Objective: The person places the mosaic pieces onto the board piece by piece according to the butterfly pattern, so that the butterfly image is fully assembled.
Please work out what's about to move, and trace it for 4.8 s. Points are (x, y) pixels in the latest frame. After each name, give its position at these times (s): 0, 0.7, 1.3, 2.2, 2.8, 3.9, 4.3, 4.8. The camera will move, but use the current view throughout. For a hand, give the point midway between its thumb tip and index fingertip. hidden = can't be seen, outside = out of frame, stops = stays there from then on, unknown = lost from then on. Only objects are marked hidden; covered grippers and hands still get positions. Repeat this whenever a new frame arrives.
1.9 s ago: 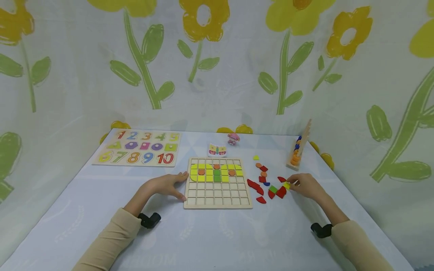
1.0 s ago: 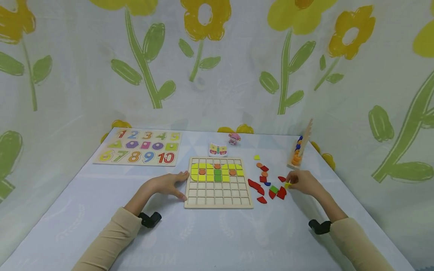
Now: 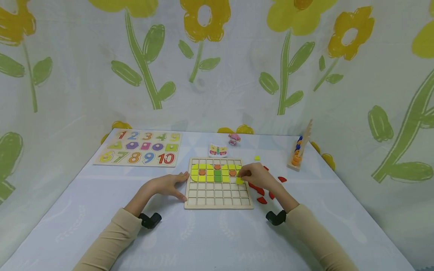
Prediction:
yellow quarter-circle mosaic tile: (257, 158) (257, 158) (257, 159) (258, 160) (256, 162) (241, 177) stops
right hand: (238, 179) (233, 179) (249, 164) (258, 161) (254, 163) (239, 178) stops

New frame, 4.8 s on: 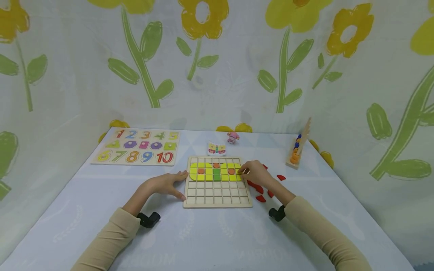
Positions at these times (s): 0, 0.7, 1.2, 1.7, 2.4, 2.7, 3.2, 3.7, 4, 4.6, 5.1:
red quarter-circle mosaic tile: (250, 182) (250, 182) (250, 181) (250, 181) (242, 175) (219, 179) (193, 183) stops
right hand: (238, 176) (246, 175) (246, 183) (248, 183) (237, 175) (214, 177) (191, 182) (190, 185) (191, 184) (222, 179) (252, 185)

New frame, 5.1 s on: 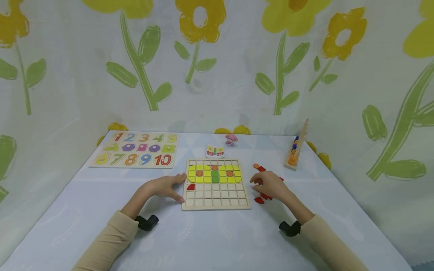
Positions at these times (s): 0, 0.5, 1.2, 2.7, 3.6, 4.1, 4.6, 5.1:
red square mosaic tile: hidden (260, 187) (224, 183) (200, 187) stops
red square mosaic tile: (260, 179) (260, 179) (260, 179) (260, 179) (260, 178) (260, 178) (260, 177) (247, 177)
right hand: (251, 187) (258, 189) (221, 183) (196, 187) (228, 181) (254, 180) (256, 178) (242, 175)

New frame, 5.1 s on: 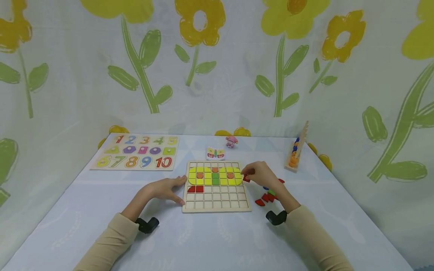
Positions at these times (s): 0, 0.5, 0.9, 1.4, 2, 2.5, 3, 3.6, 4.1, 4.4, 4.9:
red square mosaic tile: (247, 178) (220, 184) (209, 187) stops
green square mosaic tile: (271, 192) (271, 192) (271, 192) (271, 192) (271, 192) (271, 192) (271, 192) (271, 191) (251, 189) (236, 190) (218, 189)
right hand: (242, 177) (217, 182) (206, 184) (206, 188) (211, 189) (244, 190) (267, 192) (270, 191) (250, 187) (234, 190) (216, 187)

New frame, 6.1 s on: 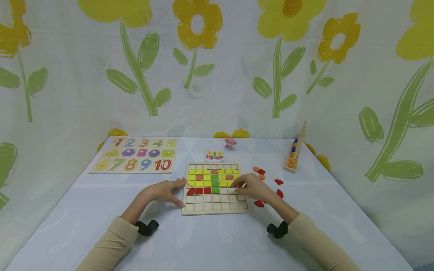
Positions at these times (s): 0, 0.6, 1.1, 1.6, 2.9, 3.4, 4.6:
red square mosaic tile: (278, 197) (278, 197) (277, 197) (261, 190) (224, 190) stops
red square mosaic tile: (261, 172) (261, 172) (261, 172) (261, 172) (261, 172) (261, 170) (239, 186)
right hand: (232, 190) (270, 197) (274, 199) (260, 190) (226, 185) (254, 171) (238, 184)

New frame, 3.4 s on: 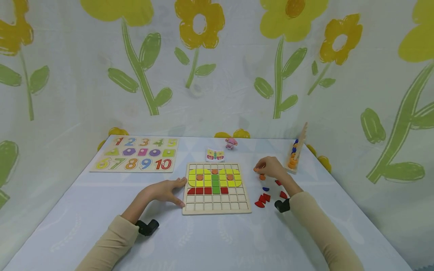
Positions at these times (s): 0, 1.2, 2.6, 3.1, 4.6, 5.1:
red square mosaic tile: (262, 171) (240, 187) (232, 190) stops
red quarter-circle mosaic tile: (260, 204) (260, 204) (259, 204) (254, 198) (241, 191) (240, 190)
right hand: (255, 171) (238, 184) (258, 205) (253, 200) (236, 190) (238, 191)

